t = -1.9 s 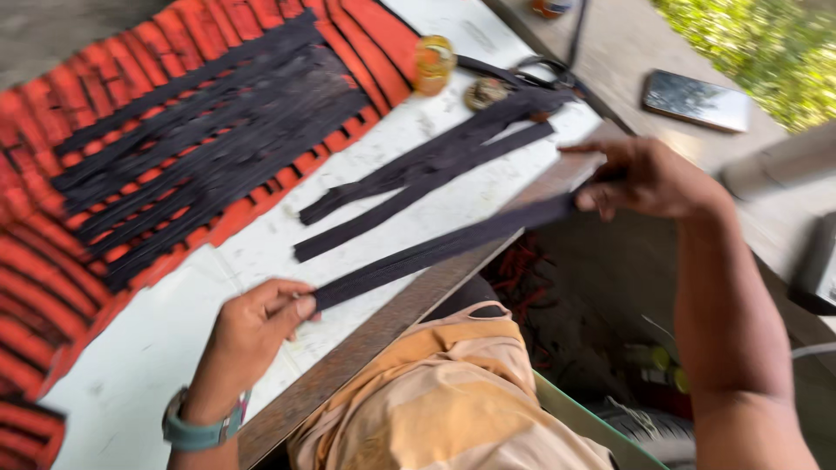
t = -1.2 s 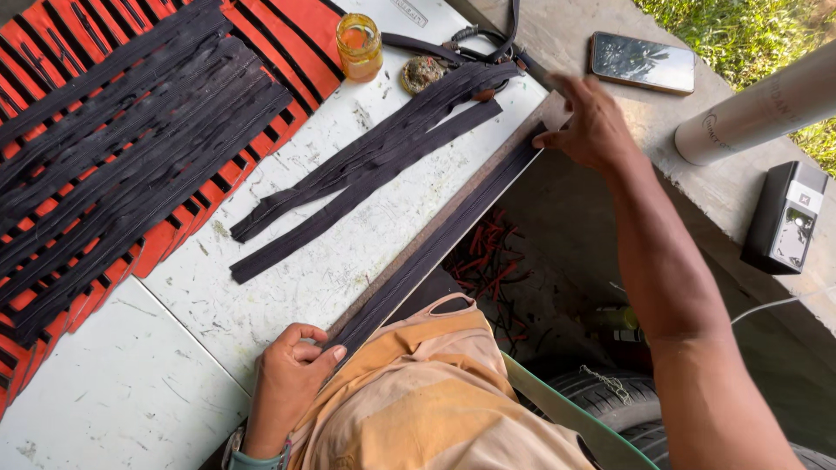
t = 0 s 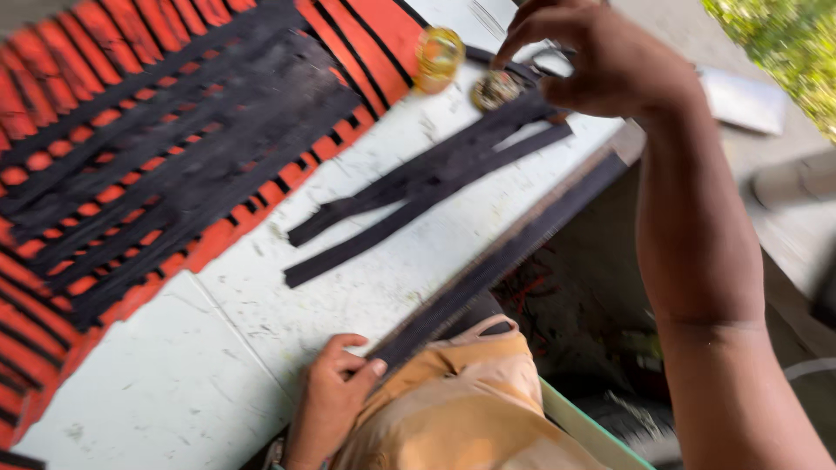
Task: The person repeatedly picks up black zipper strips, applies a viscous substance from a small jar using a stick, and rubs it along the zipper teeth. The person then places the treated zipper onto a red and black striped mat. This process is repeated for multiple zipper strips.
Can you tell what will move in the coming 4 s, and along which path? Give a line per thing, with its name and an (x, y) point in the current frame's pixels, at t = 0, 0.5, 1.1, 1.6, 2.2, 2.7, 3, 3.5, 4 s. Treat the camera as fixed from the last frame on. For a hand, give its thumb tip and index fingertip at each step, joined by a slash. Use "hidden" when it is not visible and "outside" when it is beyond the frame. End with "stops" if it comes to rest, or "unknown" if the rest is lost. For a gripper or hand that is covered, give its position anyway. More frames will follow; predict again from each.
black zipper strip: (500, 261) (482, 254) (494, 255) (485, 261) (479, 282) (485, 256) (496, 247) (491, 250) (491, 260)
left hand: (379, 366)/(365, 346) (363, 363)/(347, 341) (370, 364)/(354, 341) (377, 367)/(363, 341) (386, 371)/(369, 349) (373, 358)/(354, 339) (375, 363)/(355, 334) (372, 366)/(351, 338) (367, 372)/(345, 342)
right hand: (552, 91)/(508, 57) (610, 240)/(616, 160) (587, 264)/(576, 187) (552, 234)/(521, 214) (478, 78)/(439, 70) unknown

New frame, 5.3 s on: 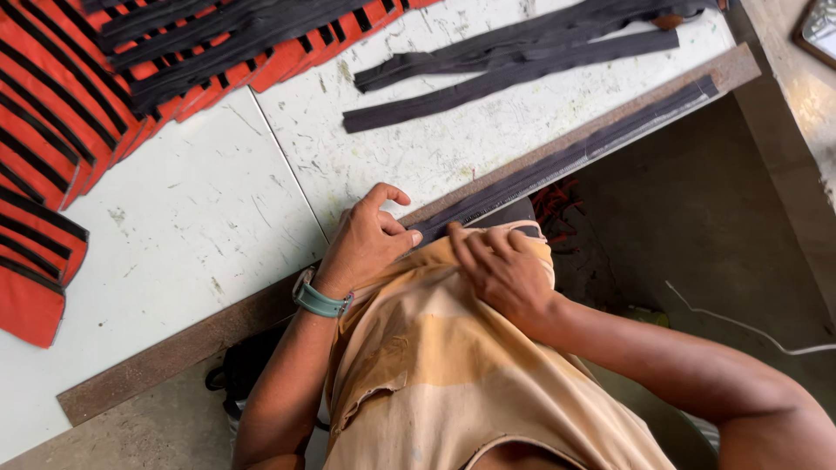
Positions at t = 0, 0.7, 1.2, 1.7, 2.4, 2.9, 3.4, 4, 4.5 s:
black zipper strip: (564, 159) (561, 156) (572, 147) (575, 155) (605, 139) outside (674, 26) (591, 148) (599, 147)
left hand: (418, 235)/(404, 203) (420, 226)/(404, 195) (419, 227)/(405, 197) (420, 230)/(405, 200) (439, 218)/(446, 184) (777, 86)/outside (579, 130)/(599, 19) (468, 211)/(456, 172) (467, 211)/(452, 173)

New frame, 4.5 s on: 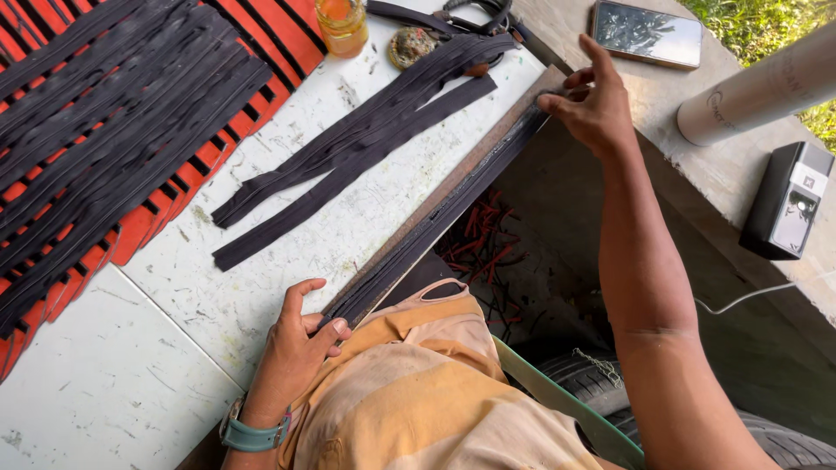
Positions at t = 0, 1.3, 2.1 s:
left hand: (342, 320)/(321, 285) (324, 318)/(309, 292) (319, 312)/(291, 288)
right hand: (539, 104)/(582, 32) (495, 45)/outside (552, 187)/(545, 112)

